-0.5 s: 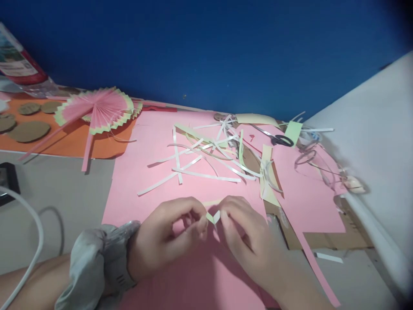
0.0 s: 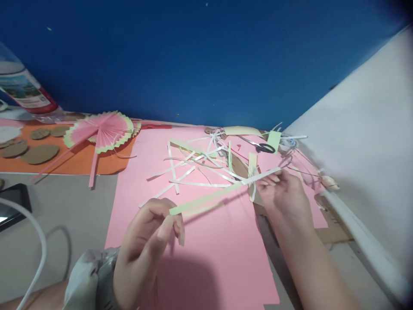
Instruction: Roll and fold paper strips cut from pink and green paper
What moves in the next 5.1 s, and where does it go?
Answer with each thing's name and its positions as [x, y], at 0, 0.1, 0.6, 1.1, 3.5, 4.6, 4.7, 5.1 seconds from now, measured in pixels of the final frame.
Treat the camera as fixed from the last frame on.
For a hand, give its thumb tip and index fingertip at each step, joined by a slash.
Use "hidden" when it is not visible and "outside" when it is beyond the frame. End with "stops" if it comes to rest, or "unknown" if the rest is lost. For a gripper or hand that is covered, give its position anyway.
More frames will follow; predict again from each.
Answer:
green paper strip: [205, 199] [202, 199] [177, 210] [208, 222] [165, 246] [172, 233] [175, 232] [172, 239]
white tape backing strip: [263, 175] [273, 175] [276, 155] hidden hidden hidden hidden hidden
left hand: [168, 214]/[175, 227] [163, 212]/[167, 229] [162, 212]/[169, 229] [192, 223]/[200, 233] unknown
right hand: [276, 168]/[279, 176] [288, 168]/[295, 175] [275, 172]/[313, 151] [214, 225]/[208, 205] [168, 254]/[172, 254] [178, 228]/[178, 238] [180, 226]/[180, 235] [175, 231]/[177, 240]

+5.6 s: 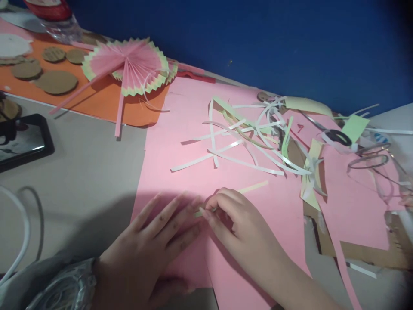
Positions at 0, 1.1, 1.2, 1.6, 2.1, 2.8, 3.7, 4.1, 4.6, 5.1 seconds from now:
left hand: [196, 284]/[206, 223] [194, 279]/[197, 224] [193, 279]/[198, 225] [193, 279]/[198, 221] [193, 275]/[198, 217] [193, 277]/[195, 219] [195, 294]/[197, 216] [197, 290]/[197, 217] [195, 280]/[203, 222] [198, 281]/[203, 214]

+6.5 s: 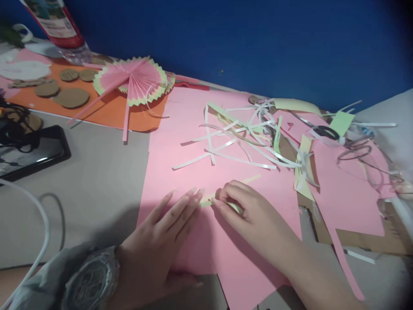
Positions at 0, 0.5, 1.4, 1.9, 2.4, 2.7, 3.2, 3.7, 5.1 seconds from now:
green paper strip: [212, 202] [217, 200] [217, 198] [217, 199] [217, 200] [217, 200] [217, 200] [223, 201] [220, 199]
left hand: [205, 280]/[202, 208] [204, 277]/[206, 211] [205, 266]/[208, 206] [203, 261]/[205, 210] [206, 261]/[209, 208] [204, 262]/[208, 209] [208, 257]/[210, 202] [214, 260]/[213, 200] [215, 255]/[213, 198]
right hand: [220, 199]/[228, 211] [222, 200]/[228, 208] [219, 198]/[220, 207] [221, 198]/[222, 208] [219, 198]/[221, 207] [218, 198]/[221, 208] [217, 199]/[220, 208] [219, 198]/[223, 208] [234, 195]/[236, 205]

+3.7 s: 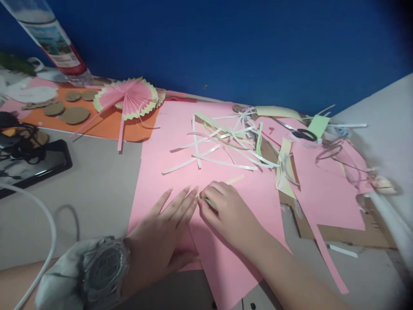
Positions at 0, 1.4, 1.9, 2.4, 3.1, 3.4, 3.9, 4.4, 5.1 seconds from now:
pale yellow paper strip: [232, 181] [232, 181] [232, 181] [232, 181] [232, 181] [232, 181] [232, 181] [232, 181] [210, 192]
large pink paper sheet: [226, 248] [226, 248] [226, 248] [226, 248] [226, 248] [226, 248] [226, 248] [226, 248] [227, 234]
right hand: [204, 199]/[208, 208] [217, 195]/[219, 204] [215, 195]/[219, 201] [214, 194]/[219, 202] [213, 193]/[220, 201] [212, 193]/[220, 201] [214, 193]/[222, 201] stops

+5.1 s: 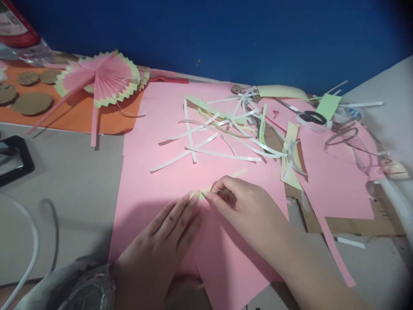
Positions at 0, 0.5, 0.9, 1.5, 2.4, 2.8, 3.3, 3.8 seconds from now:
green paper strip: [202, 196] [209, 192] [209, 191] [209, 191] [212, 189] [211, 192] [212, 190] [206, 198]
right hand: [215, 191]/[218, 199] [224, 185]/[225, 190] [226, 184]/[226, 191] [226, 184]/[230, 193] [230, 187]/[230, 195] [228, 187]/[230, 195] [230, 188]/[230, 195] [224, 191]/[225, 201]

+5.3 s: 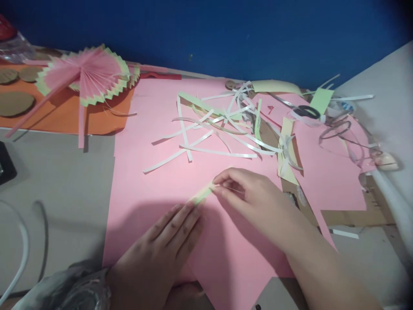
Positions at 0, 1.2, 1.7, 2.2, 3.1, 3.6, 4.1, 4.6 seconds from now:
green paper strip: [205, 195] [214, 193] [213, 191] stops
left hand: [206, 280]/[204, 221] [206, 283]/[209, 223] [205, 285]/[209, 225] [207, 288]/[210, 224] [207, 285]/[213, 225] [206, 288]/[212, 226] [206, 288]/[214, 229] [205, 288]/[214, 229]
right hand: [222, 185]/[219, 189] [223, 185]/[227, 193] [216, 190]/[225, 190] [214, 189]/[222, 192] [217, 189]/[223, 195] [217, 188]/[221, 192] stops

